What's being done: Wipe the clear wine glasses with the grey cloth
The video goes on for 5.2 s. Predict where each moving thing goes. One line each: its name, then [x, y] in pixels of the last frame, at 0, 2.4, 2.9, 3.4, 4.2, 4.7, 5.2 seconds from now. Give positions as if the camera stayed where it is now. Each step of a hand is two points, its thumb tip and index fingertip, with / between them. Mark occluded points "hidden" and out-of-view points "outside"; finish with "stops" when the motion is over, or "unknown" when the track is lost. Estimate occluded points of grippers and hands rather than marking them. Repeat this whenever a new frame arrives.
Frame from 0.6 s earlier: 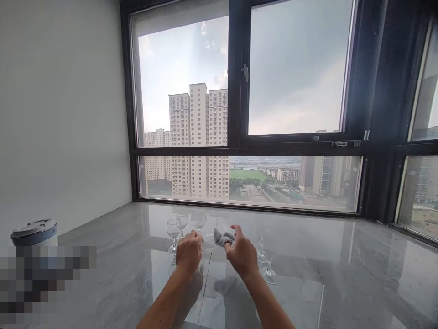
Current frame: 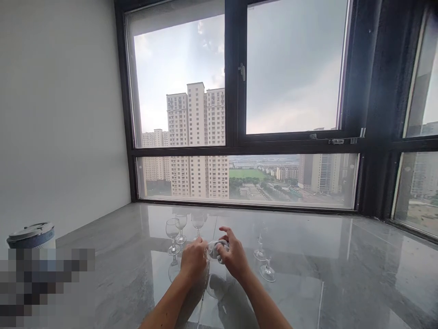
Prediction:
grey cloth: [220, 249] [217, 260] [212, 254] [212, 259] [221, 256] stops
clear wine glass: [213, 249] [226, 238] [222, 238] [221, 240] [259, 266] [276, 270] [277, 270]
left hand: [204, 250]/[207, 253] [225, 263]/[225, 248] [220, 260]/[215, 250] [212, 254]/[211, 253] stops
right hand: [220, 246]/[219, 230] [221, 238]/[236, 224] [217, 239]/[234, 223] [217, 237]/[232, 221] [247, 262]/[266, 243] [267, 268]/[288, 254] [269, 277]/[272, 266]

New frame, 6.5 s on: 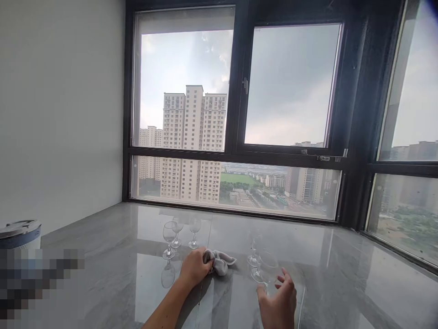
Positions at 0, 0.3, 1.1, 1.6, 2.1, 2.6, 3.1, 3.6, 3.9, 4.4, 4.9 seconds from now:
grey cloth: [220, 262] [214, 264] [205, 264] [206, 266] [211, 260] [208, 272] [208, 263] [219, 247] [225, 247] [218, 252] [221, 253]
clear wine glass: [169, 236] [169, 236] [170, 235] [189, 243] [196, 241] [197, 241] [197, 240] [209, 243] [213, 246] [210, 251] [212, 250]
left hand: [210, 261]/[207, 261] [211, 251]/[207, 260] [177, 237]/[164, 236] [191, 242]/[187, 235] [197, 246]/[195, 236] [197, 246]/[195, 237] [193, 246]/[194, 236] [199, 256]/[206, 242] [200, 259]/[210, 246] [197, 260]/[206, 250] [198, 260]/[207, 250]
right hand: [266, 279]/[284, 268] [222, 276]/[219, 254] [212, 270]/[216, 242] [213, 265]/[211, 246] [218, 252]/[217, 244] [206, 274]/[212, 252] [217, 269]/[213, 246] [217, 253]/[220, 235] [223, 250]/[228, 234] [219, 257]/[216, 243] [223, 252]/[230, 239]

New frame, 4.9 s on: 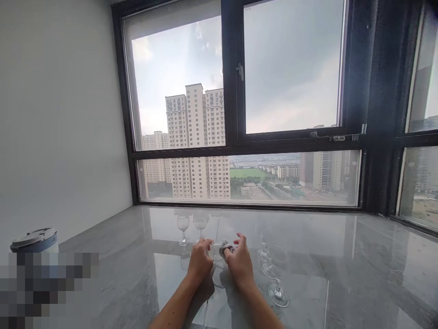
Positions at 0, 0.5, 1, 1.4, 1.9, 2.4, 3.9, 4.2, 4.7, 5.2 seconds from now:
grey cloth: [227, 249] [227, 246] [223, 246] [223, 246] [223, 249] [224, 249] [218, 276] stops
clear wine glass: [219, 247] [219, 244] [217, 244] [217, 245] [219, 249] [220, 248] [204, 233] [218, 237] [225, 242] [240, 238]
left hand: [205, 257]/[214, 246] [205, 256]/[213, 244] [204, 254]/[213, 244] [204, 256]/[213, 245] [205, 257]/[216, 245] [206, 257]/[215, 250] [214, 236]/[206, 232] [226, 248]/[221, 244] [225, 262]/[223, 244] [209, 251]/[211, 244]
right hand: [230, 247]/[237, 234] [227, 244]/[234, 231] [228, 252]/[227, 232] [227, 250]/[229, 232] [226, 248]/[235, 231] [226, 245]/[234, 234] [215, 249]/[226, 233] [218, 245]/[231, 229] [225, 239]/[239, 226] [234, 238]/[247, 227]

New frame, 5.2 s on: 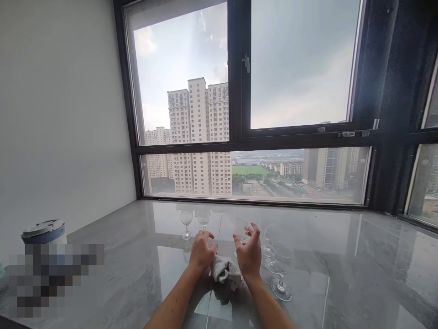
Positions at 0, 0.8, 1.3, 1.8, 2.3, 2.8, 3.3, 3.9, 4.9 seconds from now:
grey cloth: [226, 272] [226, 272] [226, 272] [226, 272] [226, 272] [216, 265] [220, 252] [228, 236] [224, 242]
clear wine glass: [204, 219] [204, 219] [204, 219] [204, 219] [204, 219] [204, 219] [209, 229] [216, 238] [217, 240]
left hand: [212, 245]/[214, 239] [214, 243]/[210, 234] [214, 243]/[208, 232] [214, 243]/[207, 233] [214, 243]/[209, 230] [214, 243]/[210, 232] [211, 240]/[210, 241] [213, 244]/[218, 242] [205, 240]/[211, 242]
right hand: [237, 233]/[250, 222] [237, 232]/[249, 227] [237, 235]/[248, 229] [236, 239]/[249, 231] [239, 238]/[250, 231] [218, 269]/[218, 252] [224, 259]/[226, 238] [231, 242]/[235, 223] [229, 247]/[231, 225]

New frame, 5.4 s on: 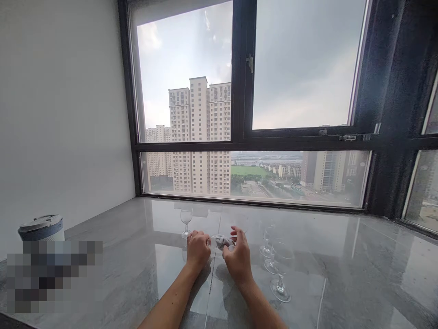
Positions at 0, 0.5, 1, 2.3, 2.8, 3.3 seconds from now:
grey cloth: [224, 243] [225, 245] [224, 241] [218, 272] stops
clear wine glass: [218, 240] [218, 243] [217, 240] [224, 230] [240, 238] [244, 238]
left hand: [206, 242]/[210, 247] [206, 243]/[211, 249] [206, 242]/[210, 248] [223, 243]/[227, 246] [226, 263]/[227, 252] [196, 229]/[198, 232]
right hand: [229, 246]/[230, 229] [230, 245]/[230, 230] [227, 241]/[231, 230] [224, 238]/[239, 221] [232, 235]/[249, 224] [239, 234]/[254, 225]

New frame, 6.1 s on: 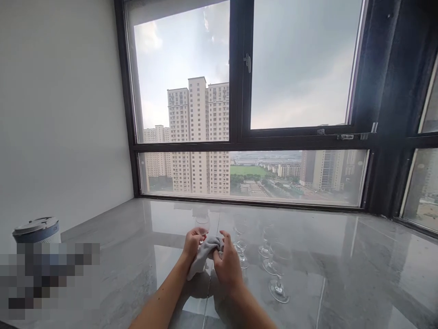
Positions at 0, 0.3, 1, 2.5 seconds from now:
grey cloth: [207, 251] [213, 243] [241, 233] [241, 237]
clear wine glass: [203, 229] [204, 233] [211, 245] [216, 260]
left hand: [205, 239]/[207, 233] [201, 236]/[203, 232] [211, 248]/[214, 250] [215, 263]/[220, 264]
right hand: [218, 250]/[218, 232] [225, 244]/[226, 228] [251, 236]/[258, 223] [253, 236]/[256, 221]

